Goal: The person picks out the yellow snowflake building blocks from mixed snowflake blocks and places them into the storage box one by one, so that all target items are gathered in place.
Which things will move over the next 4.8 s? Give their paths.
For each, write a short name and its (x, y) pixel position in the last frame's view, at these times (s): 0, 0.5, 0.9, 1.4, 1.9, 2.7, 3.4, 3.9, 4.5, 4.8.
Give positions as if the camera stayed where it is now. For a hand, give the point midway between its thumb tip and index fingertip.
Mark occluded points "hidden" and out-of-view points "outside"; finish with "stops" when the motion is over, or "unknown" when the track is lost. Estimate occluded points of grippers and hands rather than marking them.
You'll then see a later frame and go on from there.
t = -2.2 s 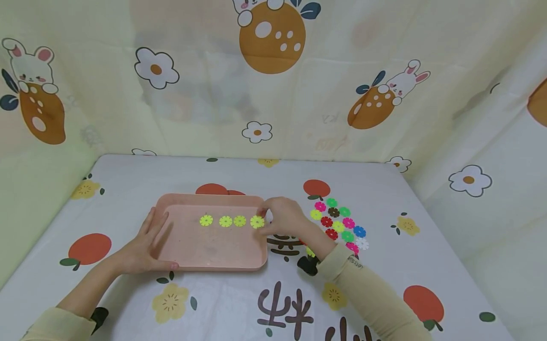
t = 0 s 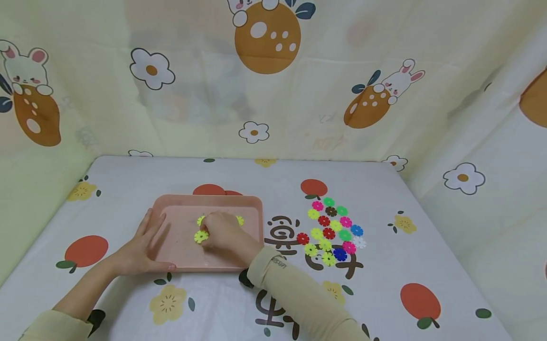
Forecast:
right hand: (215, 237) (215, 235) (215, 232) (226, 228) (249, 223) (286, 214) (310, 211) (321, 212) stops

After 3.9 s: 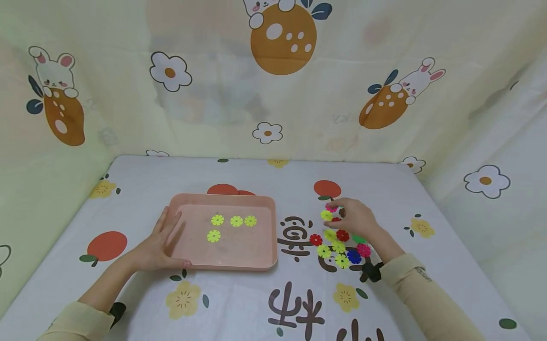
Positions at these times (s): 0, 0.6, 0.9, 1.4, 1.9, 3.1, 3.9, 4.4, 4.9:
yellow snowflake block: (327, 215) (327, 215) (326, 215) (326, 216) (325, 216) (310, 216) (277, 218) (257, 227) (242, 231)
right hand: (334, 214) (334, 217) (333, 217) (333, 217) (333, 217) (318, 217) (286, 219) (266, 228) (252, 231)

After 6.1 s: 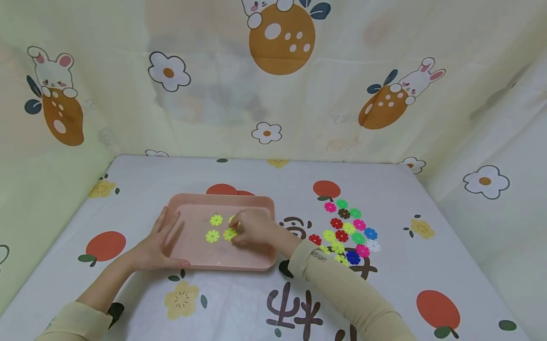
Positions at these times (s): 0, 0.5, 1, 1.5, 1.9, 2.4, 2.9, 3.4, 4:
right hand: (241, 233) (248, 228) (267, 225) (292, 221) (311, 220) (331, 221) (348, 223) (354, 226) (354, 228)

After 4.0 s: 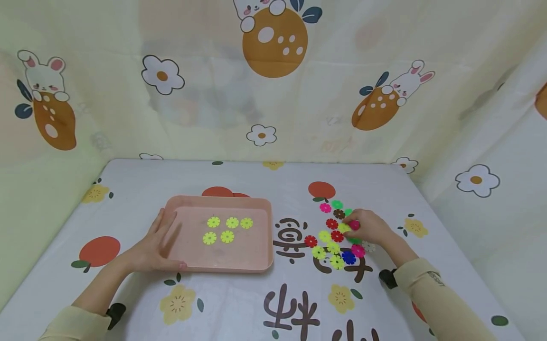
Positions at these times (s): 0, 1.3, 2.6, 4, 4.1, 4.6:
yellow snowflake block: (344, 227) (336, 219) (270, 226) (243, 236) stops
right hand: (349, 228) (342, 221) (277, 226) (253, 235) stops

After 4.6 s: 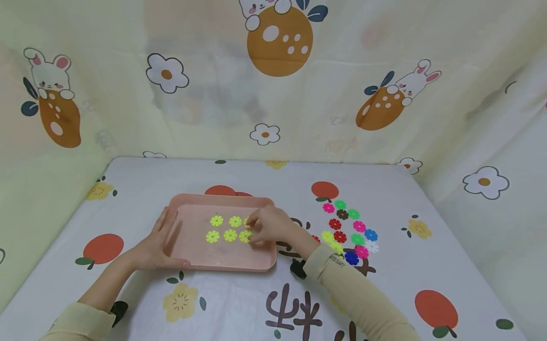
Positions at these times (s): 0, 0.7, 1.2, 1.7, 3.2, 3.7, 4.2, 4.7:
right hand: (258, 232) (271, 226) (289, 225) (310, 227) (341, 248) (342, 248) (342, 248) (339, 245)

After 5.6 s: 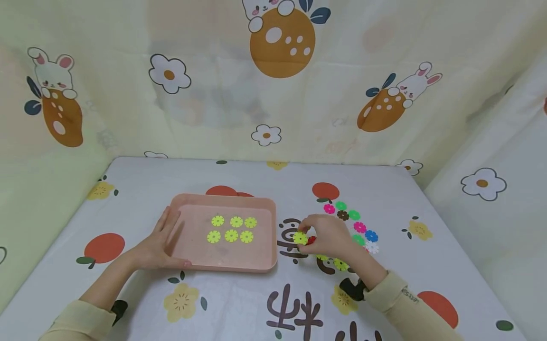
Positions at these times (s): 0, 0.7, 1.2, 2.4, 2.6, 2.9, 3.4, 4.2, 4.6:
yellow snowflake block: (300, 239) (258, 243) (234, 248) (210, 254) stops
right hand: (306, 239) (266, 243) (244, 248) (221, 254) (223, 254) (226, 249) (234, 246) (265, 239) (281, 238)

